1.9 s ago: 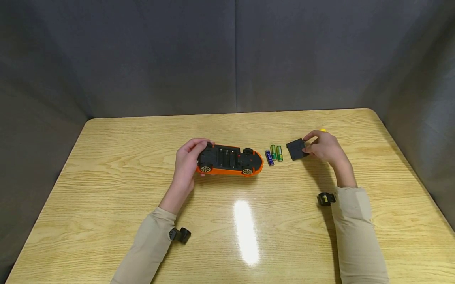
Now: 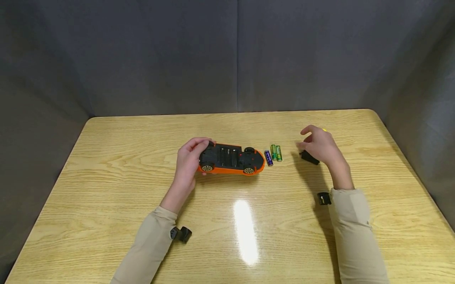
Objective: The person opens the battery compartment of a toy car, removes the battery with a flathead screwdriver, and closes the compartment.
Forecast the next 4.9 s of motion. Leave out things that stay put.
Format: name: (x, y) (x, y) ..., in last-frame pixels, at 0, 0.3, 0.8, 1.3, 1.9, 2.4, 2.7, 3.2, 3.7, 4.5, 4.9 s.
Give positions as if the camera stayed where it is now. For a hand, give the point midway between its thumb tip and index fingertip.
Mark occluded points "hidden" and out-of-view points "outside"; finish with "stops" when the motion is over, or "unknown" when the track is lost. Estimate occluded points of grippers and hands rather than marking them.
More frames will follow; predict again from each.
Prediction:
black battery cover: (310, 156) (307, 150) (310, 151) (311, 157) (315, 159) (316, 159) (314, 158) (311, 155) (310, 129) (310, 123) (307, 124)
right hand: (295, 140) (296, 149) (303, 150) (295, 155) (302, 154) (301, 153) (301, 150) (301, 148) (312, 126) (313, 121) (310, 118)

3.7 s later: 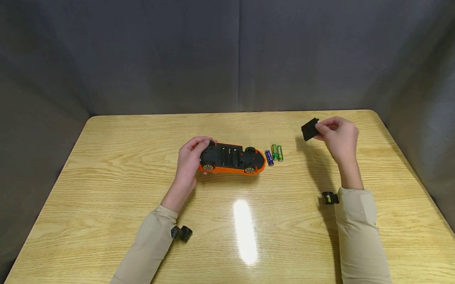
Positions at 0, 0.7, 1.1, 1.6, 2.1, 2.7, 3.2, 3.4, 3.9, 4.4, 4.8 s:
black battery cover: (311, 129) (311, 123) (308, 124) (292, 125) (272, 134) (244, 146) (227, 146) stops
right hand: (313, 126) (314, 121) (311, 118) (298, 119) (278, 126) (249, 136) (232, 136) (232, 136) (232, 138) stops

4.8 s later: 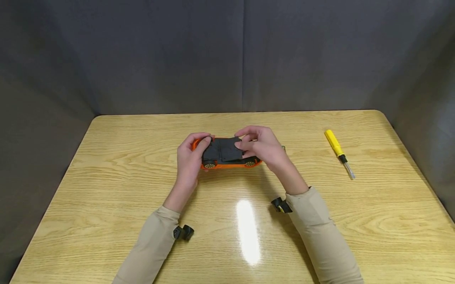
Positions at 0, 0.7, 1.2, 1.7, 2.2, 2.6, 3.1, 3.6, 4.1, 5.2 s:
orange toy car: (229, 153) (228, 152) (226, 150) (226, 150) (226, 151) (226, 151) (226, 147) (219, 141) (219, 140) (225, 150)
black battery cover: (230, 149) (230, 150) (228, 148) (228, 148) (228, 148) (227, 148) (227, 144) (222, 140) (223, 141) hidden
left hand: (213, 137) (212, 136) (210, 135) (210, 135) (210, 135) (211, 136) (213, 137) (214, 140) (214, 142) (230, 167)
right hand: (236, 141) (236, 142) (238, 135) (241, 139) (240, 143) (238, 143) (248, 130) (256, 127) (260, 125) (263, 126)

